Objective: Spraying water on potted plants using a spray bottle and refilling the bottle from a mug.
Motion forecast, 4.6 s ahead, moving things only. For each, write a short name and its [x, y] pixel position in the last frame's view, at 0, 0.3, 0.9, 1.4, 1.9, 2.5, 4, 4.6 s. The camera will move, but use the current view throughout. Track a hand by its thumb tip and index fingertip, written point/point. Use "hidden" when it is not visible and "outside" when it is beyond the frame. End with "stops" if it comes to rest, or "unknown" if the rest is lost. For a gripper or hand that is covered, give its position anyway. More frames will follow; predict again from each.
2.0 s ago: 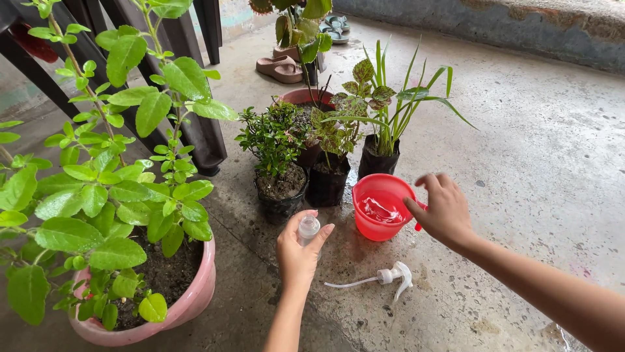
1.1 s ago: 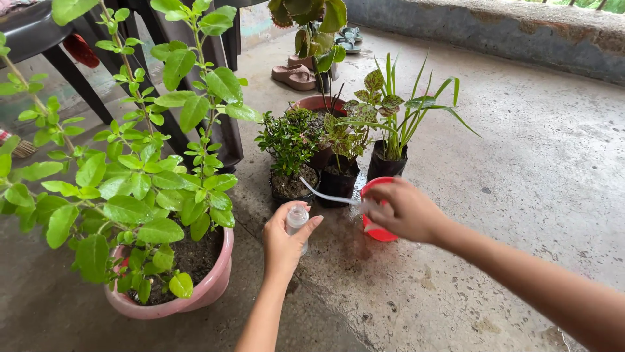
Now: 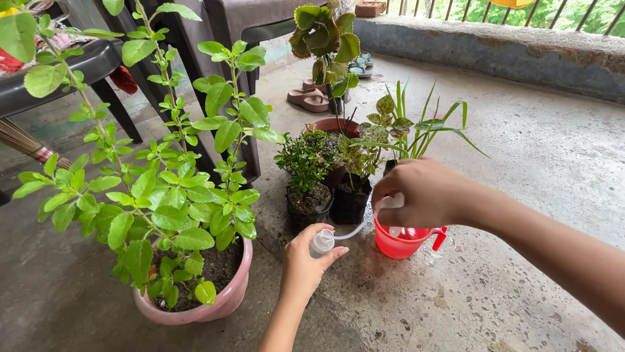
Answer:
clear plastic spray bottle: [321, 244] [327, 246] [332, 250] [326, 249] [325, 248] [324, 248] [311, 264] [320, 256]
white trigger spray head with tube: [392, 205] [349, 224] [349, 228] [344, 229] [341, 231] [329, 222] [338, 239] [340, 245]
left hand: [346, 250]/[330, 231] [355, 252]/[336, 229] [361, 252]/[343, 230] [350, 251]/[336, 228] [353, 249]/[336, 225] [350, 249]/[336, 228] [346, 256]/[341, 227] [345, 256]/[327, 240]
right hand: [385, 214]/[377, 204] [356, 227]/[337, 220] [334, 227]/[340, 222] [351, 253]/[335, 229] [344, 246]/[339, 229] [348, 245]/[327, 232] [355, 253]/[316, 237] [363, 255]/[333, 232]

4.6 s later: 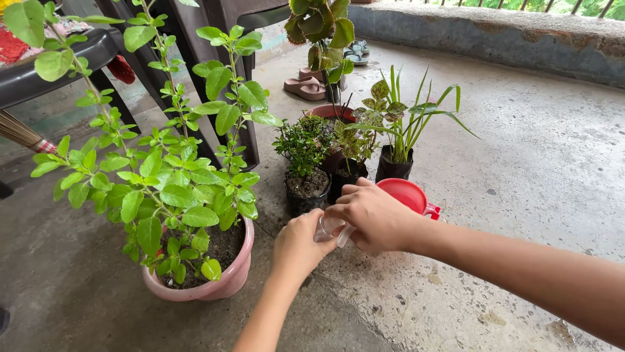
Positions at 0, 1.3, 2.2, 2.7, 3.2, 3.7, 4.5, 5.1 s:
clear plastic spray bottle: [316, 240] [194, 211] [242, 259] [235, 280] [230, 283] [219, 282] [241, 284] [256, 286]
white trigger spray head with tube: [335, 226] [180, 137] [228, 184] [201, 210] [183, 227] [176, 217] [179, 253] [210, 229]
left hand: [340, 239]/[323, 224] [199, 214]/[205, 208] [158, 253]/[151, 210] [149, 249]/[132, 205] [131, 251]/[116, 205] [129, 251]/[115, 203] [128, 249]/[119, 206] [137, 249]/[139, 226]
right hand: [358, 236]/[329, 216] [172, 154]/[177, 151] [213, 196]/[209, 206] [183, 210]/[201, 241] [145, 241]/[166, 233] [149, 231]/[161, 223] [149, 288]/[190, 267] [182, 268]/[210, 243]

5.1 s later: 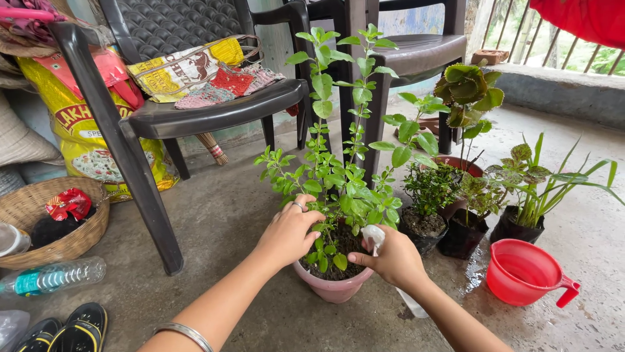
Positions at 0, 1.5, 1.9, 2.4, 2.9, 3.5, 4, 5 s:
clear plastic spray bottle: [406, 294] [406, 305] [402, 308] [401, 309] [399, 307] hidden hidden hidden
white trigger spray head with tube: [373, 236] [372, 245] [369, 245] [369, 247] [363, 250] [343, 268] [336, 277] [325, 269]
right hand: [348, 260]/[369, 247] [347, 258]/[375, 260] [343, 257]/[371, 260] [342, 262]/[370, 260] [338, 267]/[363, 264] [322, 298]/[347, 280] [317, 306]/[336, 278] [299, 290]/[325, 274]

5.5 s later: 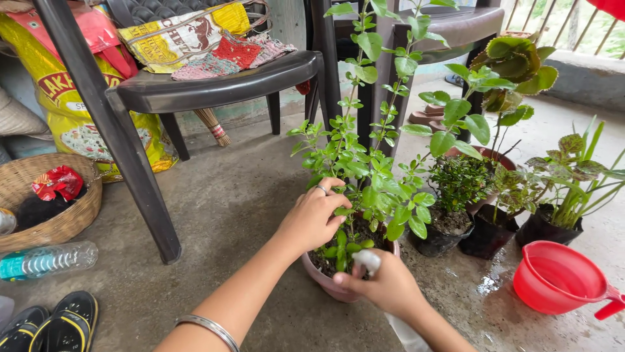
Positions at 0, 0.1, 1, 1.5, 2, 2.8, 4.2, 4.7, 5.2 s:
clear plastic spray bottle: [406, 329] [412, 319] [438, 314] [408, 293] [405, 282] [393, 266] [409, 302] stops
white trigger spray head with tube: [366, 261] [384, 253] [402, 249] [404, 236] [403, 229] [403, 229] [387, 232] [386, 235] [389, 237]
left hand: [342, 220]/[346, 208] [343, 220]/[346, 209] [346, 221]/[350, 209] [347, 222]/[351, 210] [347, 224]/[351, 211] [343, 225]/[348, 212] [339, 226]/[343, 215] [334, 228]/[339, 216] [332, 228]/[337, 216]
right hand: [338, 280]/[362, 278] [351, 269]/[372, 271] [373, 267]/[399, 264] [389, 242]/[391, 243] [389, 218]/[397, 221] [369, 240]/[388, 222] [395, 233]/[371, 239] [391, 235]/[373, 246] [396, 234]/[381, 262]

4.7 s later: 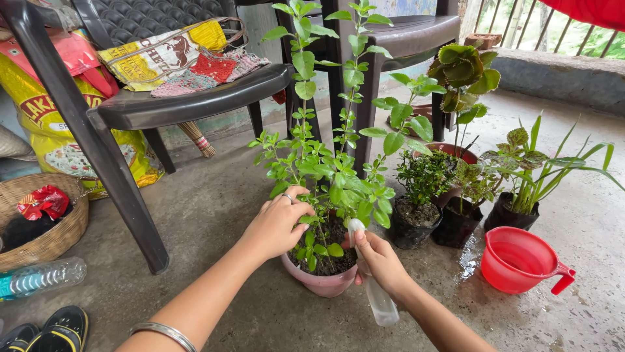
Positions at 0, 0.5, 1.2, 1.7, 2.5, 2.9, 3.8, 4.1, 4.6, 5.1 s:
clear plastic spray bottle: [379, 293] [381, 296] [381, 293] [383, 287] [386, 288] [394, 293] [386, 292] [382, 292] [381, 291] [387, 293]
left hand: [305, 228]/[309, 216] [304, 228]/[308, 216] [304, 228]/[308, 216] [302, 228]/[306, 217] [302, 227]/[306, 216] [305, 226]/[310, 214] [304, 224]/[314, 201] [304, 224]/[315, 197] stops
right hand: [358, 230]/[345, 243] [365, 230]/[354, 257] [363, 224]/[351, 249] [360, 215]/[354, 251] [360, 216]/[349, 244] [358, 218]/[348, 247] [358, 218]/[344, 246] [358, 222]/[343, 245] [355, 220]/[340, 241] [353, 219]/[339, 245]

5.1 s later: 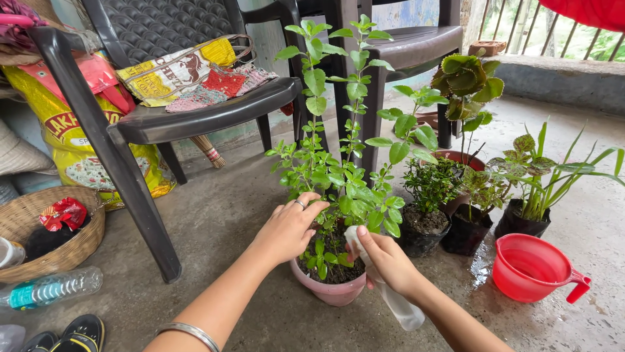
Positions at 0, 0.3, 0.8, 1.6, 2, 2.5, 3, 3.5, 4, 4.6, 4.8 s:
clear plastic spray bottle: [398, 300] [378, 316] [385, 307] [397, 296] [401, 298] [401, 297] [403, 301] [390, 304] [385, 300] [385, 308] [389, 310]
white trigger spray head with tube: [353, 237] [328, 255] [352, 239] [361, 231] [366, 233] [368, 234] [366, 236] [361, 238] [365, 236] [363, 245] [369, 245]
left hand: [312, 234]/[325, 203] [302, 225]/[324, 206] [305, 231]/[321, 207] [301, 228]/[320, 208] [300, 229]/[321, 209] [299, 229]/[320, 210] [304, 232]/[321, 209] [306, 226]/[321, 213] [305, 224]/[320, 211] [323, 220]/[320, 212] [324, 220]/[321, 212]
right hand: [363, 226]/[349, 252] [332, 248]/[330, 275] [359, 229]/[344, 250] [369, 221]/[353, 238] [372, 222]/[361, 247] [372, 221]/[368, 257] [369, 225]/[365, 256] [365, 227]/[354, 249] [363, 226]/[357, 247] [354, 239]/[353, 258] [359, 237]/[361, 261]

